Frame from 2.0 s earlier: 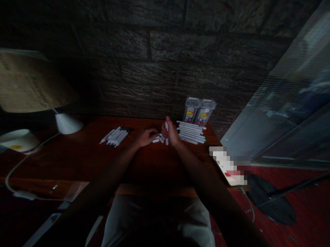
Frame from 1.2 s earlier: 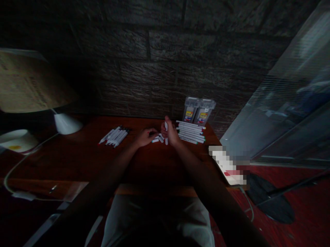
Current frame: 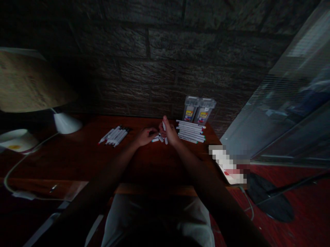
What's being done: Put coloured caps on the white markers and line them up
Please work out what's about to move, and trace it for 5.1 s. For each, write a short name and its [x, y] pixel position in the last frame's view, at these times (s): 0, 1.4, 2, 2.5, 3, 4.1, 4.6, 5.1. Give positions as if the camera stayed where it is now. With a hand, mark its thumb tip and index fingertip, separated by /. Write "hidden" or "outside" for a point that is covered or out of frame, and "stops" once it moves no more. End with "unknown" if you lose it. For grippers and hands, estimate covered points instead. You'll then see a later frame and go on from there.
right hand: [164, 116]/[162, 131] [163, 116]/[158, 132] [161, 116]/[158, 131] [161, 116]/[158, 131] [161, 116]/[158, 131] [163, 116]/[162, 122] [169, 112]/[165, 126] [167, 113]/[163, 127]

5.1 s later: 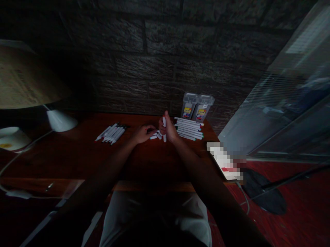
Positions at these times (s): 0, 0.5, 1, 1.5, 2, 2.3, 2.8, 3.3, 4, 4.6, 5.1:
white marker: [164, 127] [166, 127] [165, 127] [163, 122] [181, 126] [184, 127] hidden hidden hidden hidden hidden
left hand: [156, 131]/[157, 131] [156, 131]/[157, 131] [156, 131]/[157, 132] [157, 131]/[158, 132] [156, 131]/[157, 131] [156, 131]/[157, 131] [156, 131]/[157, 132] [154, 129]/[156, 126] [141, 127]/[139, 123] [135, 128]/[140, 121] [139, 128]/[139, 123]
right hand: [166, 110]/[162, 124] [165, 110]/[164, 124] [166, 110]/[163, 125] [157, 119]/[156, 125] [175, 126]/[175, 124] [169, 126]/[170, 123] [158, 127]/[157, 129] [158, 130]/[156, 131] [157, 130]/[156, 131] [157, 130]/[155, 131] [162, 128]/[162, 126]

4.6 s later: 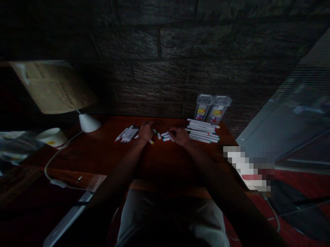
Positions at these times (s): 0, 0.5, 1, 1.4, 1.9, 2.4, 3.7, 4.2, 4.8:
white marker with green tip: hidden hidden hidden hidden [160, 132] [161, 130] [161, 131] [153, 126] [151, 126]
left hand: [149, 129]/[154, 123] [153, 129]/[153, 125] [156, 130]/[153, 130] [161, 129]/[159, 130] [162, 127]/[162, 128] [163, 130]/[163, 131] [162, 127]/[162, 130] [153, 117]/[158, 120] [149, 116]/[151, 119]
right hand: [170, 132]/[168, 133] [175, 130]/[174, 128] [179, 134]/[175, 131] [177, 130]/[172, 129] [172, 133]/[170, 133] [173, 133]/[170, 133] [169, 135]/[166, 134] [161, 140]/[160, 140] [160, 140]/[159, 140]

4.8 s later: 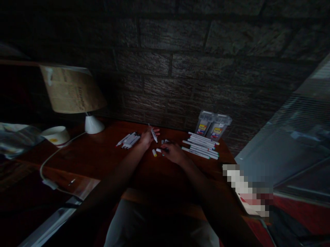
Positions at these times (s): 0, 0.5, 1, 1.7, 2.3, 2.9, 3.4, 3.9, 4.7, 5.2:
white marker with green tip: [154, 134] [155, 135] [153, 133] [155, 132] [160, 136] [164, 134] [164, 135] [168, 138] [175, 136] [176, 136]
white cap with dark coloured end: [159, 150] [160, 150] [162, 145] [163, 142] [164, 145] [168, 141] [170, 143] [174, 147] hidden hidden
left hand: [153, 125]/[154, 128] [151, 125]/[153, 130] [149, 124]/[151, 128] [152, 122]/[154, 127] [160, 124]/[159, 129] [165, 128]/[163, 131] [161, 128]/[163, 132] [165, 132]/[166, 137] [166, 133]/[167, 139] [160, 129]/[163, 138]
right hand: [161, 150]/[159, 149] [161, 150]/[159, 148] [164, 147]/[161, 145] [164, 143]/[162, 141] [164, 141]/[162, 140] [166, 141]/[165, 139] [167, 137]/[167, 137] [168, 134]/[167, 140] [172, 131]/[170, 137] [175, 133]/[173, 142]

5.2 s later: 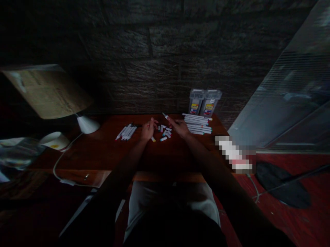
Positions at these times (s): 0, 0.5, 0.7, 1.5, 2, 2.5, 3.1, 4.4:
white cap with yellow end: [153, 139] [153, 139] [153, 139] [153, 139] [153, 139] [153, 139] [153, 139] [153, 122]
left hand: [154, 116]/[158, 124] [153, 116]/[158, 123] [153, 116]/[158, 123] [154, 117]/[160, 123] [155, 117]/[160, 123] [155, 117]/[160, 123] [159, 127]/[153, 131] [159, 123]/[155, 121]
right hand: [168, 117]/[169, 126] [171, 114]/[168, 117] [169, 116]/[169, 124] [167, 119]/[165, 118] [169, 117]/[166, 118] [165, 119]/[166, 125] [169, 116]/[170, 123] [163, 123]/[164, 127]

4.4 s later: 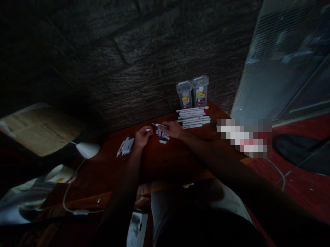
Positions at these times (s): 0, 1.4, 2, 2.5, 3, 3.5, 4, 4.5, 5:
white cap with yellow end: [148, 130] [150, 127] [149, 129] [150, 127] [153, 128] [153, 127] [154, 127] [152, 127] [153, 125]
left hand: [154, 129]/[151, 128] [152, 128]/[148, 124] [153, 128]/[152, 125] [154, 128]/[153, 125] [154, 130]/[157, 124] [151, 125]/[152, 123] [153, 125]/[155, 124] [156, 127]/[155, 123] [159, 129]/[153, 119]
right hand: [158, 127]/[161, 131] [159, 130]/[161, 132] [159, 129]/[161, 131] [159, 129]/[162, 130] [160, 131]/[161, 130] [161, 131]/[160, 129] [160, 131]/[159, 129] [160, 132]/[157, 129] [159, 130]/[156, 127]

